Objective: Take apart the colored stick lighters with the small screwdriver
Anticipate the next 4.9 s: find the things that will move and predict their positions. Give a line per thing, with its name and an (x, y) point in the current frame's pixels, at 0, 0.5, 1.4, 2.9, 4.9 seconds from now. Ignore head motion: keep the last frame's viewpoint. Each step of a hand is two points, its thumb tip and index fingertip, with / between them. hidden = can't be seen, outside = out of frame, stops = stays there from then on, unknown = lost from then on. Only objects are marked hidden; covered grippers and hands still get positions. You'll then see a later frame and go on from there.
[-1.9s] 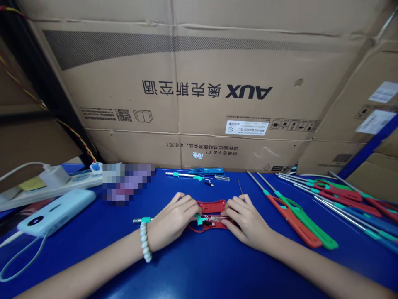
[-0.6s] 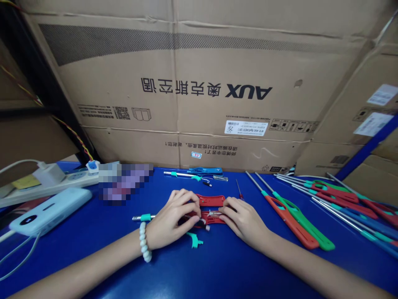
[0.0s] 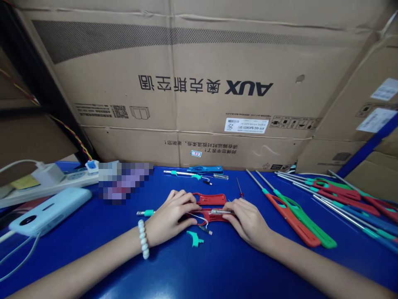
red lighter casing half (base): (208, 216) (206, 212) (217, 214) stops
metal lighter tube with wires: (153, 213) (189, 209) (149, 220) (187, 227) (187, 227)
clear lighter fuel tank: (220, 213) (219, 210) (224, 204) (222, 217) hidden
left hand: (198, 221)/(203, 212) (190, 207)/(188, 211) (197, 214)/(192, 226) (218, 216)/(213, 227) (232, 192)/(230, 196)
right hand: (225, 214)/(224, 214) (224, 213)/(222, 211) (235, 201)/(228, 203) (225, 220)/(220, 218) unknown

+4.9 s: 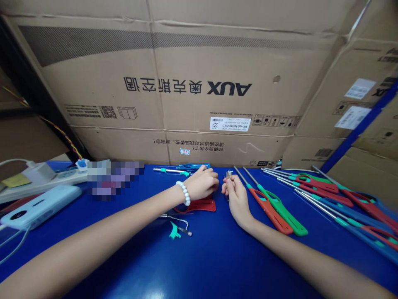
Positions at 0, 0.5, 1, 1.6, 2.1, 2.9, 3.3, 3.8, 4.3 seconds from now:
red lighter casing half (cover): hidden (201, 194) (195, 191) (204, 201) (196, 184) (191, 175) stops
red lighter casing half (base): (197, 206) (197, 206) (197, 206) (201, 206) (196, 189) (192, 179) stops
metal lighter tube with wires: (164, 216) (164, 216) (164, 216) (164, 216) (164, 216) (164, 216) (154, 208) (169, 184) (168, 184)
teal plastic trigger: (175, 232) (175, 232) (175, 232) (175, 232) (175, 232) (175, 232) (175, 232) (175, 232) (187, 202)
clear lighter fuel tank: hidden (228, 177) (228, 177) (227, 177) (227, 177) (206, 198) (205, 194) (205, 186) (207, 185)
left hand: (215, 188)/(213, 191) (201, 193)/(203, 195) (194, 195)/(196, 194) (196, 212)/(198, 208) (189, 191)/(192, 189) (181, 195)/(183, 193) (155, 207)/(159, 209) (172, 185)/(175, 184) (184, 202)/(180, 202)

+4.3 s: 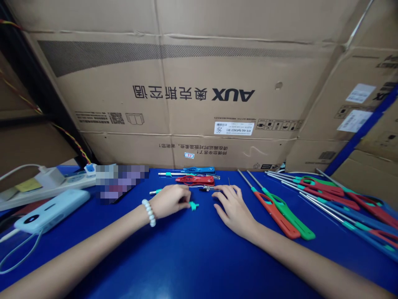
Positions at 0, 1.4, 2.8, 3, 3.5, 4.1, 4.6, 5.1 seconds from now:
teal plastic trigger: (193, 205) (193, 193) stops
green stick lighter: (287, 213) (290, 216) (207, 218) (204, 220) (203, 221) (214, 207) (214, 206) (204, 222)
left hand: (190, 206)/(187, 206) (168, 174)/(163, 168) (199, 223)/(194, 215) (204, 227)/(193, 216) (202, 228)/(193, 217) (190, 204)/(183, 201) (186, 206)/(179, 197) (198, 228)/(205, 220)
right hand: (217, 203)/(212, 199) (260, 185)/(264, 186) (213, 227)/(213, 218) (207, 227)/(204, 224) (211, 226)/(205, 226) (220, 212)/(216, 217) (220, 214)/(213, 209) (230, 196)/(229, 192)

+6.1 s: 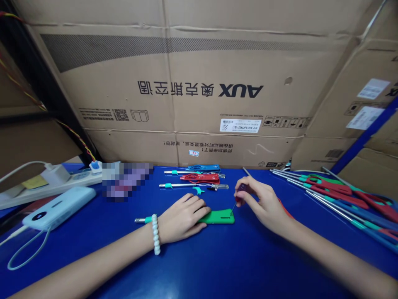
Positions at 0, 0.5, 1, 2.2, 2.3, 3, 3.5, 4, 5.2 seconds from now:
right hand: (238, 190)/(237, 193) (238, 187)/(240, 191) (232, 194)/(241, 195) (237, 190)/(240, 189) (237, 190)/(235, 192) (239, 189)/(238, 192) (241, 182)/(233, 189) (242, 182)/(238, 187) (243, 181)/(234, 185)

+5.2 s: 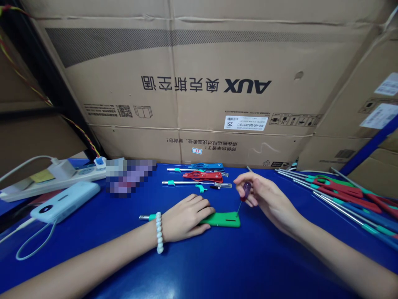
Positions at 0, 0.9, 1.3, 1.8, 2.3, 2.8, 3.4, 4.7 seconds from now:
small purple-handled screwdriver: (244, 194) (239, 183) (238, 180) (248, 184) stops
left hand: (212, 225)/(216, 214) (211, 226)/(216, 214) (211, 226)/(216, 214) (211, 226)/(215, 214) (211, 226)/(216, 214) (211, 226)/(218, 213) (209, 226)/(218, 213) (207, 217)/(204, 219)
right hand: (248, 180)/(239, 184) (244, 187)/(236, 187) (242, 200)/(238, 202) (237, 212)/(238, 218) (235, 214)/(236, 219) (235, 215)/(237, 220) (238, 197)/(238, 202) (220, 219)/(216, 211)

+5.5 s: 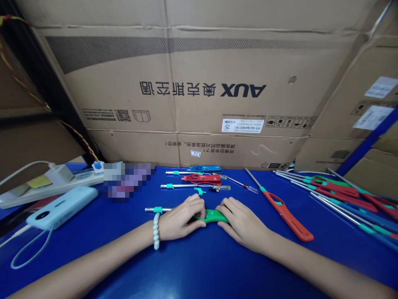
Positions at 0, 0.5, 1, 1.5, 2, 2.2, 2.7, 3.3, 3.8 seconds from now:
green lighter casing half (cover): hidden (211, 214) (211, 213) (208, 207) (203, 201) (201, 199) (204, 206) (208, 203) (208, 203)
left hand: (208, 223)/(202, 222) (209, 228)/(201, 220) (207, 229)/(201, 220) (200, 197)/(195, 201) (194, 190)/(191, 197) (191, 190)/(190, 196) (194, 196)/(194, 197) (204, 212)/(205, 214) (205, 217)/(205, 218)
right hand: (218, 222)/(216, 213) (217, 225)/(213, 213) (217, 227)/(213, 211) (221, 213)/(218, 205) (224, 208)/(221, 201) (225, 208)/(224, 207) (226, 207)/(225, 211) (225, 208)/(223, 211) (221, 215)/(220, 216)

